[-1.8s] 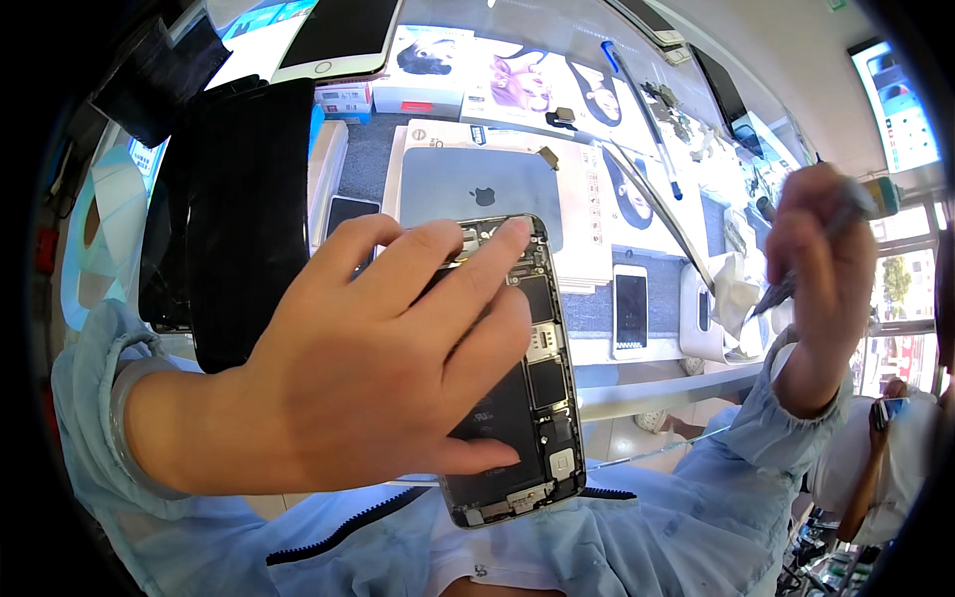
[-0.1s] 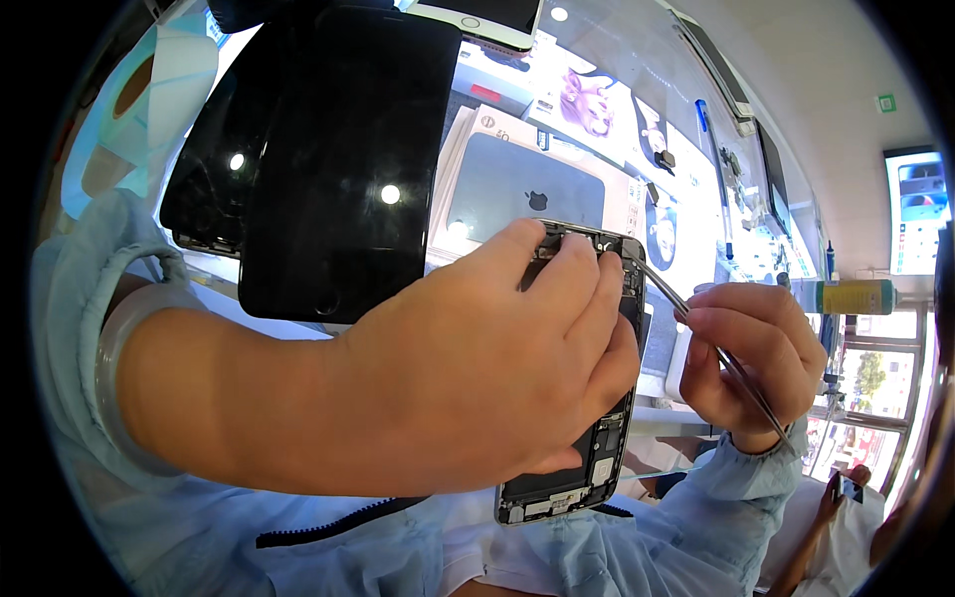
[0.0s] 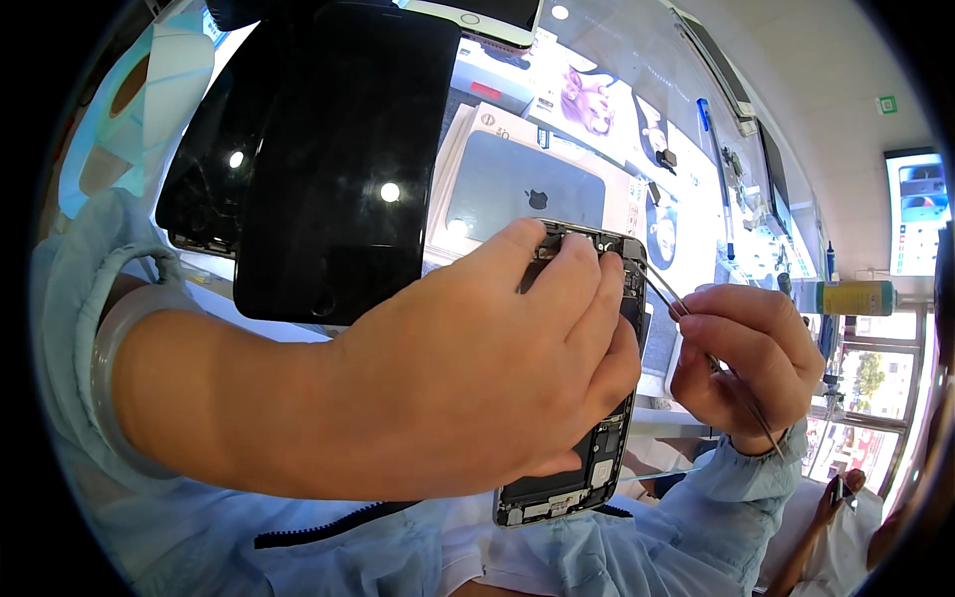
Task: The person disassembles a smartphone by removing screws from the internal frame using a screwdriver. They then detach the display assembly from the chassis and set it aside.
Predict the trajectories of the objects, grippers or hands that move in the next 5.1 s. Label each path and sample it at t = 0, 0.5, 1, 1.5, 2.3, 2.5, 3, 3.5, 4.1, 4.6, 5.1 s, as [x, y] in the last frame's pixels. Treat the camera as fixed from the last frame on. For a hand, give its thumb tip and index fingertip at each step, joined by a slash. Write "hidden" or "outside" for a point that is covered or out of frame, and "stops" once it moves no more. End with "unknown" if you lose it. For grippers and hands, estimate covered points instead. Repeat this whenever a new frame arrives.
metal tweezers: [716, 355] [703, 359] [694, 362] [705, 362] [714, 295] [710, 294] [710, 293] [710, 303] [707, 301] [723, 303] [721, 312]
left hand: [528, 437]/[578, 334] [526, 433]/[576, 330] [533, 438]/[578, 330] [528, 437]/[583, 330] [524, 432]/[591, 327] [526, 434]/[596, 323] [540, 435]/[598, 314] [542, 436]/[592, 303] [534, 436]/[612, 292] [539, 441]/[596, 299] [535, 439]/[587, 302]
right hand: [682, 337]/[689, 321] [666, 344]/[678, 321] [664, 353]/[671, 325] [682, 355]/[688, 328] [668, 284]/[651, 248] [667, 284]/[650, 252] [677, 283]/[651, 252] [670, 272]/[654, 245] [667, 289]/[656, 255] [679, 271]/[666, 244] [692, 277]/[679, 248]

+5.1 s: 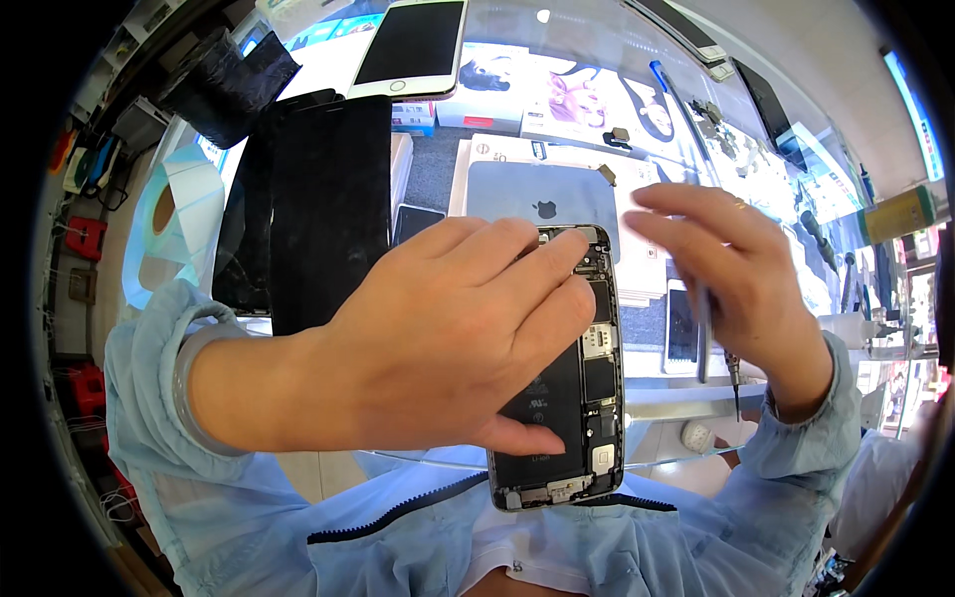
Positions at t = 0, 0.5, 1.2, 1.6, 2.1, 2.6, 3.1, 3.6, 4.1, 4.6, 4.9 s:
opened smartphone chassis with exposed battery: [554, 369] [556, 399] [564, 394] [562, 390] stops
silver precision screwdriver with dimpled grip: [730, 352] [730, 352] [730, 352] [747, 282] [770, 173] [767, 136] [729, 142] [692, 153] [703, 153] [720, 172] [734, 179]
metal tweezers: [700, 276] [758, 300] [752, 319] stops
left hand: [540, 432]/[553, 297] [530, 453]/[566, 312] [540, 446]/[576, 302] [548, 449]/[575, 306] [548, 443]/[583, 308] [551, 483]/[584, 331] [550, 476]/[574, 326] [548, 477]/[580, 331] [548, 476]/[582, 333] [556, 481]/[585, 339] [550, 481]/[577, 336]
right hand: [681, 246]/[648, 222] [772, 272]/[753, 275] [717, 299]/[725, 237] [739, 247]/[734, 169] [796, 163]/[795, 107] [790, 133]/[820, 55] [737, 152]/[738, 87] [702, 154]/[722, 121] [705, 163]/[734, 127] [726, 205]/[753, 134] [731, 214]/[764, 138]

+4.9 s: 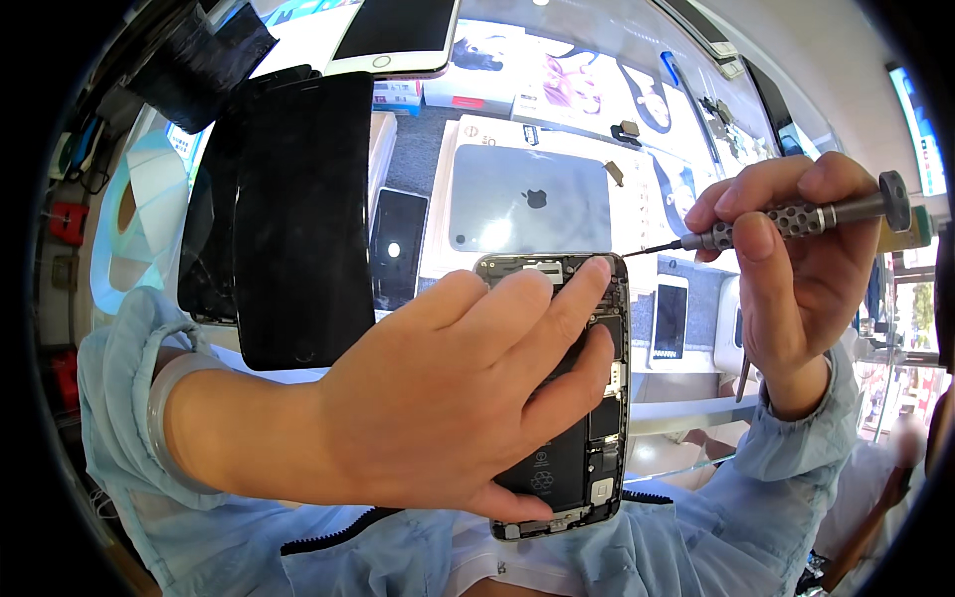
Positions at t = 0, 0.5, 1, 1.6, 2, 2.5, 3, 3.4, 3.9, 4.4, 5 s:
silver precision screwdriver with dimpled grip: [776, 225] [780, 226] [756, 238] [768, 218] [776, 229] [784, 252] [791, 268] [796, 282] [760, 308] [704, 395] [716, 386]
left hand: [540, 494]/[571, 350] [544, 493]/[577, 349] [534, 481]/[588, 368] [572, 453]/[611, 315] [581, 323]/[596, 270] [589, 324]/[578, 301] [582, 325]/[572, 303] [579, 346]/[566, 293] [521, 365]/[562, 291] [511, 376]/[549, 299] [516, 382]/[553, 300]
right hand: [751, 243]/[798, 168] [756, 235]/[798, 163] [726, 246]/[785, 164] [786, 231]/[810, 145] [805, 232]/[810, 141] [797, 258]/[820, 168] unknown

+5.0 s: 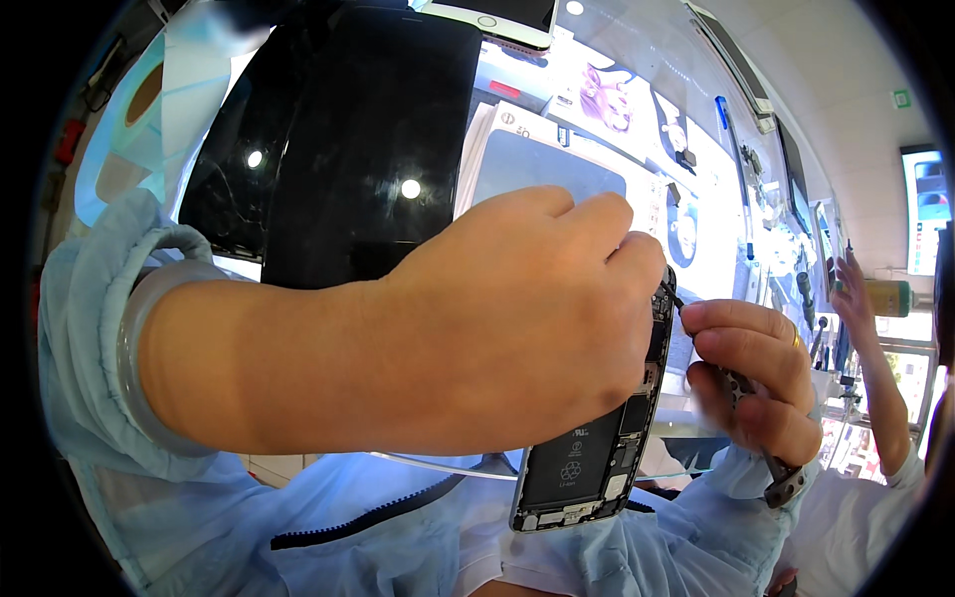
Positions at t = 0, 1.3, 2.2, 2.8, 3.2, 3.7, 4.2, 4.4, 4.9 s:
silver precision screwdriver with dimpled grip: [739, 391] [781, 318] [787, 312] [780, 323] [783, 319] [791, 273] [788, 275] [786, 276] [791, 262]
left hand: [548, 370]/[604, 294] [531, 368]/[605, 280] [537, 364]/[604, 272] [548, 365]/[609, 273] [543, 362]/[608, 269] [538, 363]/[606, 271] [539, 358]/[609, 269] [536, 358]/[604, 270] [550, 326]/[606, 269]
right hand: [666, 363]/[740, 403] [740, 323]/[815, 303] [738, 309]/[812, 285] [725, 318]/[801, 302] [728, 312]/[803, 297] [766, 284]/[815, 245] [755, 278]/[813, 238] [750, 279]/[808, 239] [793, 256]/[803, 210]

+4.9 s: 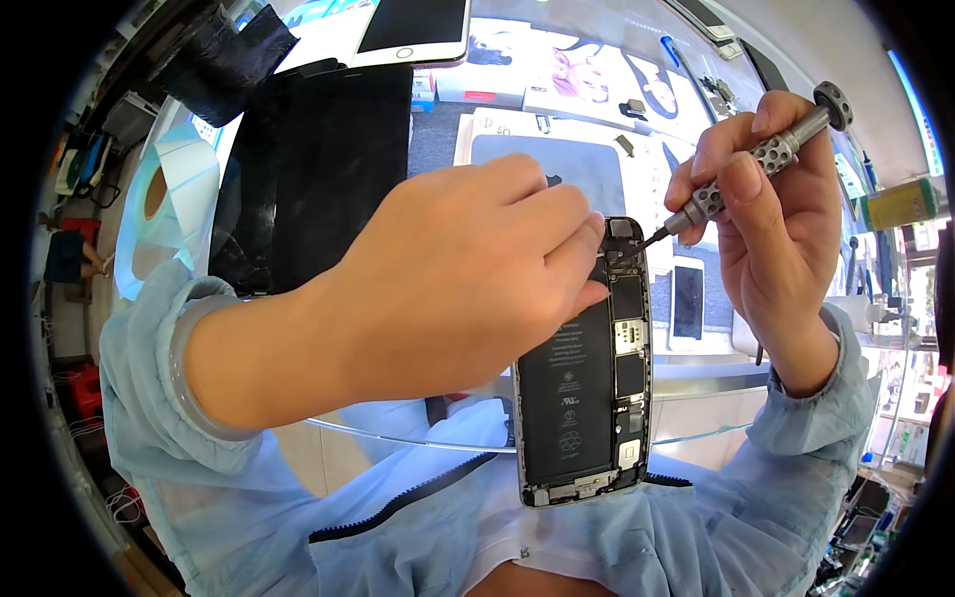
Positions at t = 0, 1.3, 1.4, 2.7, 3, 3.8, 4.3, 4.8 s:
silver precision screwdriver with dimpled grip: [749, 173] [758, 206] [758, 206] [748, 209] [746, 207] [700, 130] [691, 122] [691, 127]
left hand: [537, 304]/[573, 237] [538, 267]/[567, 228] [539, 267]/[567, 228] [540, 287]/[576, 234] [540, 287]/[579, 233] [544, 283]/[575, 232] stops
right hand: [745, 165]/[747, 114] [719, 222]/[773, 146] [719, 222]/[774, 146] [674, 226]/[752, 167] [671, 224]/[746, 166] [651, 192]/[768, 34] [622, 199]/[744, 15] [636, 164]/outside

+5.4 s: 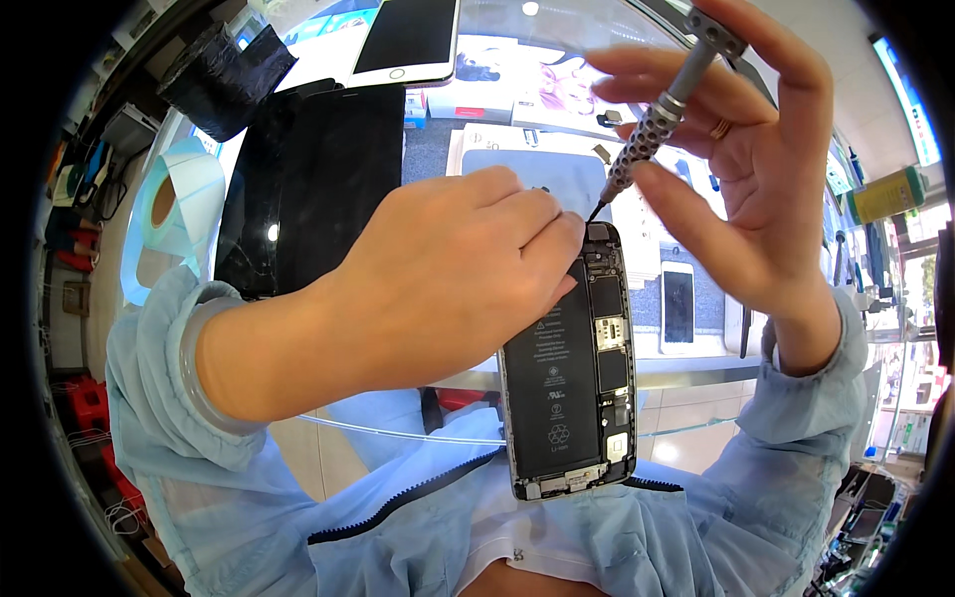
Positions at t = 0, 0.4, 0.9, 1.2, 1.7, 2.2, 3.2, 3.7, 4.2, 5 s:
silver precision screwdriver with dimpled grip: [654, 128] [673, 139] [742, 109] [768, 126] [779, 112] [718, 124] [726, 154] [715, 156] [716, 153] [732, 196]
right hand: [619, 170]/[699, 23] [645, 181]/[756, 30] [713, 145]/[814, 15] [754, 138]/[827, 62] [764, 124]/[834, 63] [694, 144]/[793, 67] [715, 175]/[802, 67] [706, 178]/[784, 66] [703, 178]/[782, 64] [693, 215]/[846, 123]

